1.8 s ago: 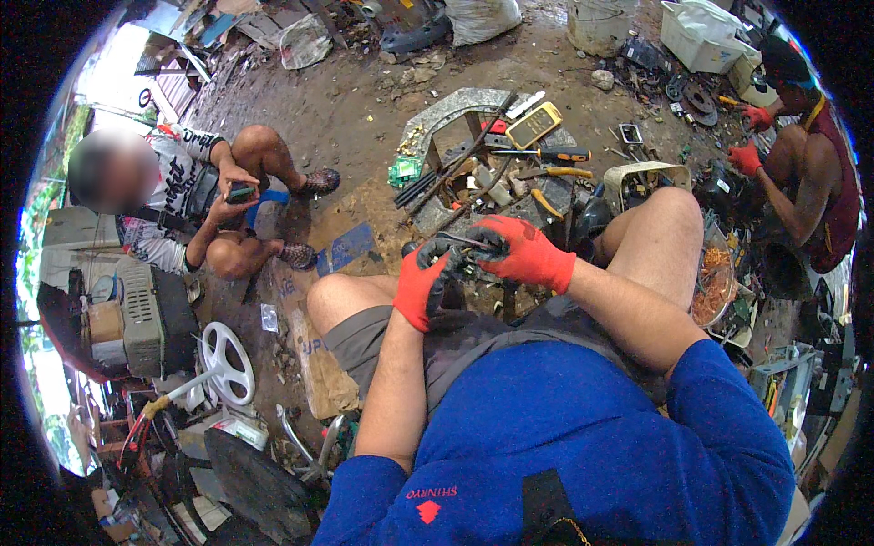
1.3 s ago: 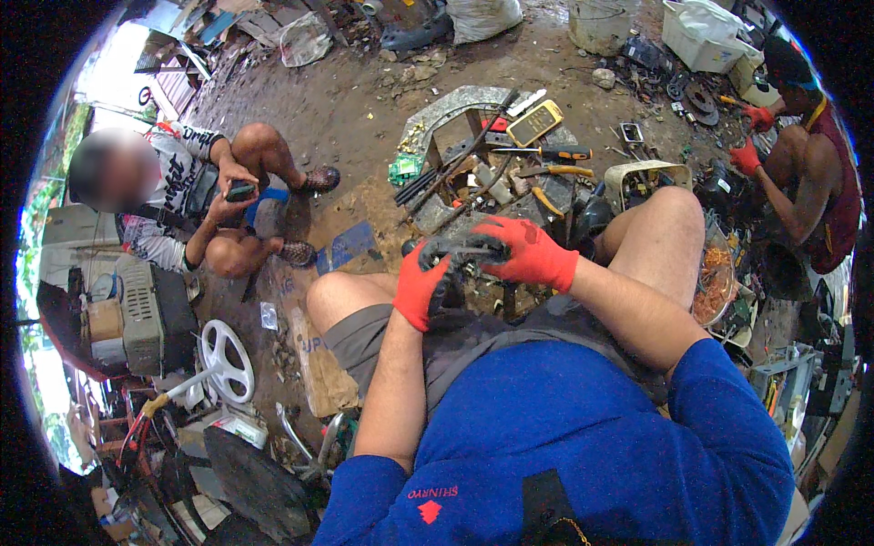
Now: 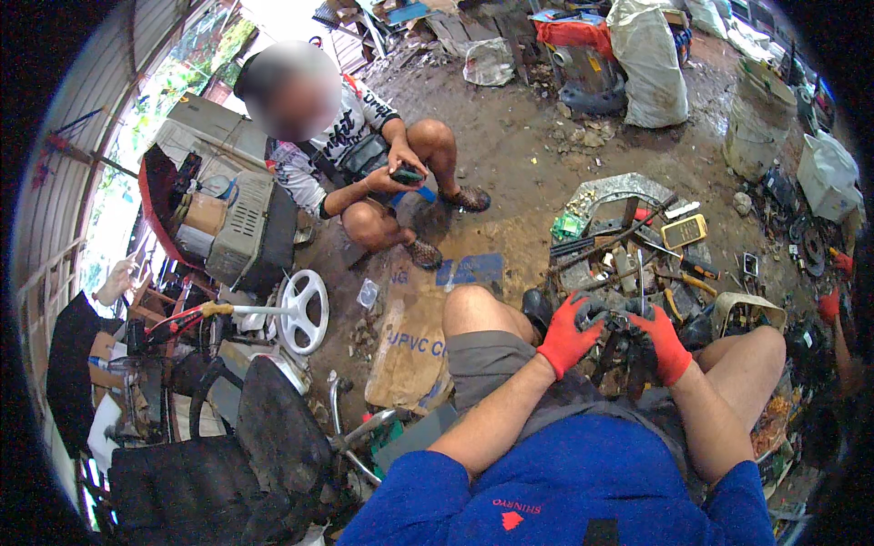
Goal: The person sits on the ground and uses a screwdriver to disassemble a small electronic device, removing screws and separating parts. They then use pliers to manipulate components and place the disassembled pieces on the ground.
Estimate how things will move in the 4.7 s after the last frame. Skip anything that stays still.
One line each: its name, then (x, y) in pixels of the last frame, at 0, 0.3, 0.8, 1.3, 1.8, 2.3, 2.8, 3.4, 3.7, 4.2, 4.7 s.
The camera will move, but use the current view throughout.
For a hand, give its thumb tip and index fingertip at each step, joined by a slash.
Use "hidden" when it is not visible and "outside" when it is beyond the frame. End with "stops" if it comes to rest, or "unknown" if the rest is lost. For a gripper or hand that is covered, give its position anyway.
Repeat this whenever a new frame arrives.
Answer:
screwdriver with metal shaft: (642, 293) (630, 313) (629, 307) (634, 301) (625, 307) (612, 319) (621, 307) (630, 305) (617, 312) (635, 302) (627, 310)
small blue circuit board: (612, 313) (602, 318) (598, 316) (606, 322) (597, 319) (595, 326) (598, 326) (593, 317) (595, 324) (595, 316) (592, 325)
left hand: (602, 320)/(596, 302) (599, 319)/(594, 305) (593, 315)/(591, 306) (595, 319)/(594, 308) (587, 313)/(590, 306) (589, 315)/(594, 309) (597, 321)/(607, 317) (584, 310)/(588, 308) (593, 314)/(601, 309) (588, 315)/(589, 302) (580, 312)/(592, 315)
right hand: (626, 315)/(622, 312) (617, 325)/(617, 308) (616, 326)/(616, 309) (617, 323)/(612, 321) (610, 330)/(615, 307) (608, 334)/(612, 308) (606, 333)/(610, 304) (613, 322)/(611, 314) (610, 330)/(613, 309) (617, 320)/(613, 315) (609, 335)/(614, 315)

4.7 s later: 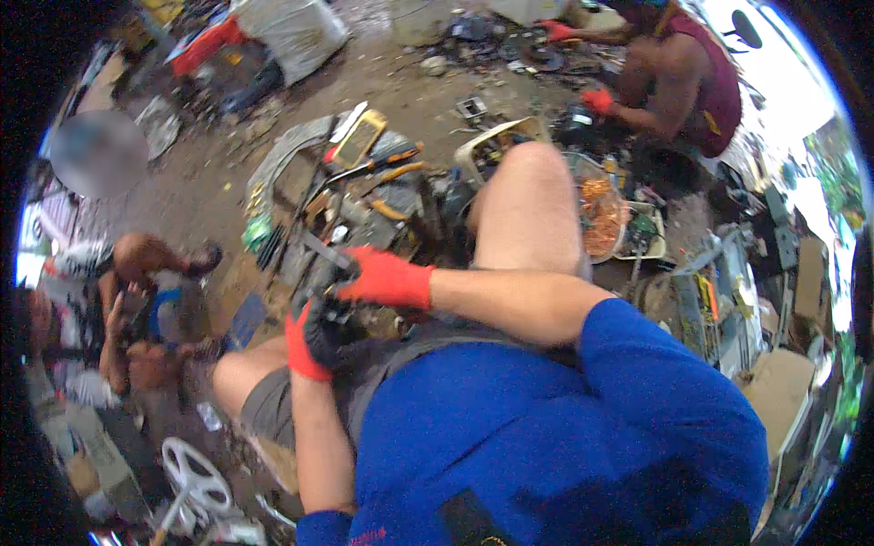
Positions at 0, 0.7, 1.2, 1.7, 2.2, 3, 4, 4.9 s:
screwdriver with metal shaft: (341, 262) (347, 253) (335, 259) (343, 274) (351, 254) (351, 276) (359, 216) (367, 223)
left hand: (313, 297)/(326, 289) (327, 296)/(328, 291) (324, 296)/(332, 287) (331, 292)/(330, 281) (330, 291)/(334, 284) (327, 289)/(330, 286) (308, 296)/(321, 302) (309, 293)/(325, 299)
right hand: (338, 300)/(339, 274) (346, 283)/(349, 274) (340, 293)/(332, 278) (343, 291)/(336, 278) (346, 286)/(342, 278) (350, 298)/(338, 265) (360, 246)/(358, 228) (378, 240)/(375, 225)

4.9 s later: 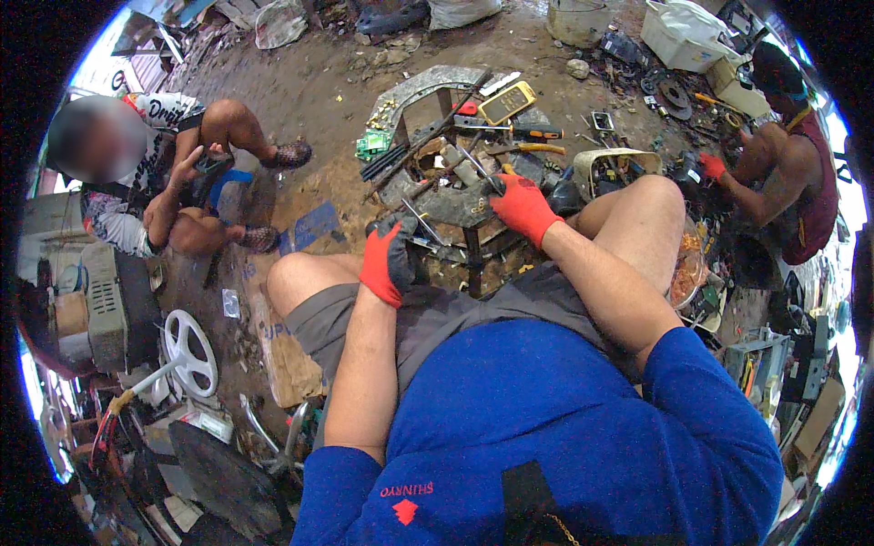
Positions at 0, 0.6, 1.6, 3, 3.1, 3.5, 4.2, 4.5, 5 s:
screwdriver with metal shaft: (489, 177) (452, 210) (470, 190) (449, 219) (460, 205) (460, 193) (457, 195) (469, 189) (477, 182)
small blue circuit board: (419, 239) (436, 234) (433, 228) (430, 230) (433, 230) (430, 223) (432, 242) (428, 241) (423, 245)
left hand: (411, 218)/(424, 230) (423, 218)/(426, 216) (423, 221)/(428, 211) (426, 226)/(424, 216) (435, 226)/(439, 217) (418, 224)/(419, 219) (418, 220)/(427, 221) (420, 220)/(432, 217) (414, 215)/(427, 210)
right hand: (494, 197)/(494, 183) (451, 236)/(444, 197) (456, 215)/(445, 207) (446, 235)/(445, 202) (449, 235)/(444, 204) (450, 221)/(440, 207) (447, 225)/(447, 195) (453, 211)/(446, 199) (459, 202)/(449, 194)

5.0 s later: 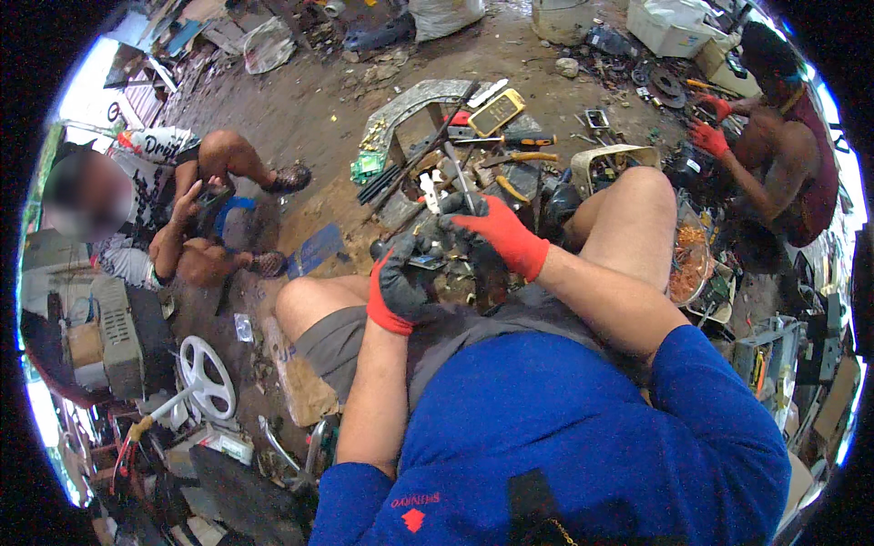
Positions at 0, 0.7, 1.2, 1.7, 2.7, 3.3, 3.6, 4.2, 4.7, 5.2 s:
screwdriver with metal shaft: (467, 199) (470, 56) (461, 73) (474, 200) (475, 186) (468, 187) (471, 183) (462, 191) (462, 197) (468, 197)
small blue circuit board: (421, 266) (432, 255) (419, 248) (433, 251) (427, 242) (417, 242) (415, 237) (411, 239) (414, 241) (436, 235)
left hand: (408, 238)/(421, 232) (413, 235)/(423, 228) (397, 228)/(406, 224) (417, 225)/(428, 221) (404, 220)/(424, 195) (421, 231)/(427, 220) (431, 235)/(428, 224) (424, 236)/(418, 228) (430, 239)/(419, 228) (441, 244)/(424, 219)
right hand: (451, 221)/(441, 214) (489, 71)/(478, 58) (476, 82)/(472, 76) (463, 231)/(449, 210) (462, 214)/(446, 205) (455, 222)/(442, 213) (459, 219)/(447, 211) (454, 224)/(438, 212) (454, 228)/(444, 219) (460, 224)/(455, 211)

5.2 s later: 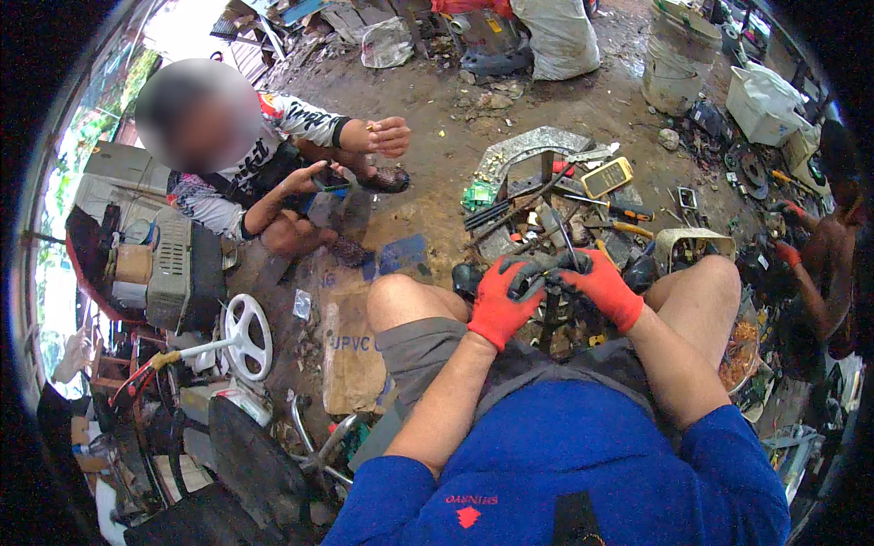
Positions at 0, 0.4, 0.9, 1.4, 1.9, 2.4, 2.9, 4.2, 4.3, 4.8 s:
screwdriver with metal shaft: (571, 253) (563, 248) (569, 248) (574, 245) (575, 245) (558, 262) (558, 259) (539, 279) (539, 280) (526, 281)
small blue circuit board: (535, 280) (535, 279) (531, 276) (515, 279) (510, 287) (506, 280) stops
left hand: (540, 290)/(530, 264) (535, 286)/(527, 265) (531, 283)/(525, 267) (521, 281)/(518, 268) (496, 259)/(509, 257) (486, 256)/(502, 249) (479, 256)/(497, 247) (493, 254)/(509, 233) (492, 253)/(510, 233) (497, 262)/(506, 259)
right hand: (559, 276)/(555, 262) (557, 280)/(552, 265) (558, 272)/(554, 263) (557, 272)/(547, 262) (560, 270)/(548, 258) (545, 293)/(535, 277) (547, 288)/(538, 277) (535, 307)/(527, 283) (535, 305)/(527, 283) (530, 300)/(526, 277)

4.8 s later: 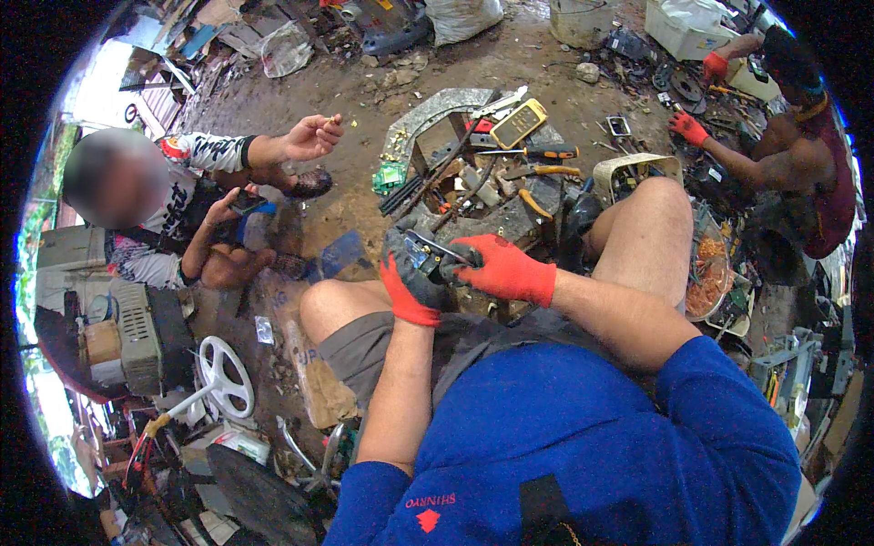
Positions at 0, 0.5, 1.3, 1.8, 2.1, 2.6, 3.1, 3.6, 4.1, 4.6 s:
screwdriver with metal shaft: (449, 253) (470, 278) (484, 211) (459, 255) (455, 265) (461, 259) (460, 260) (480, 205) (469, 226) (453, 178)
small blue circuit board: (421, 259) (347, 251) (417, 249) (449, 265) (455, 272) (455, 257) (431, 238) (383, 252) (414, 258) (353, 207)
left hand: (414, 241)/(423, 235) (315, 236)/(333, 226) (394, 230)/(421, 220) (440, 245)/(462, 239) (445, 243)/(459, 243) (436, 236)/(435, 235) (432, 231)/(423, 221) (397, 241)/(401, 235) (437, 256)/(441, 248) (375, 195)/(378, 191)
right hand: (458, 271)/(450, 248) (476, 302)/(464, 285) (466, 234)/(454, 232) (461, 280)/(455, 256) (469, 279)/(457, 248) (469, 278)/(462, 263) (465, 278)/(462, 256) (469, 233)/(467, 235) (464, 258)/(457, 248) (442, 205)/(438, 212)

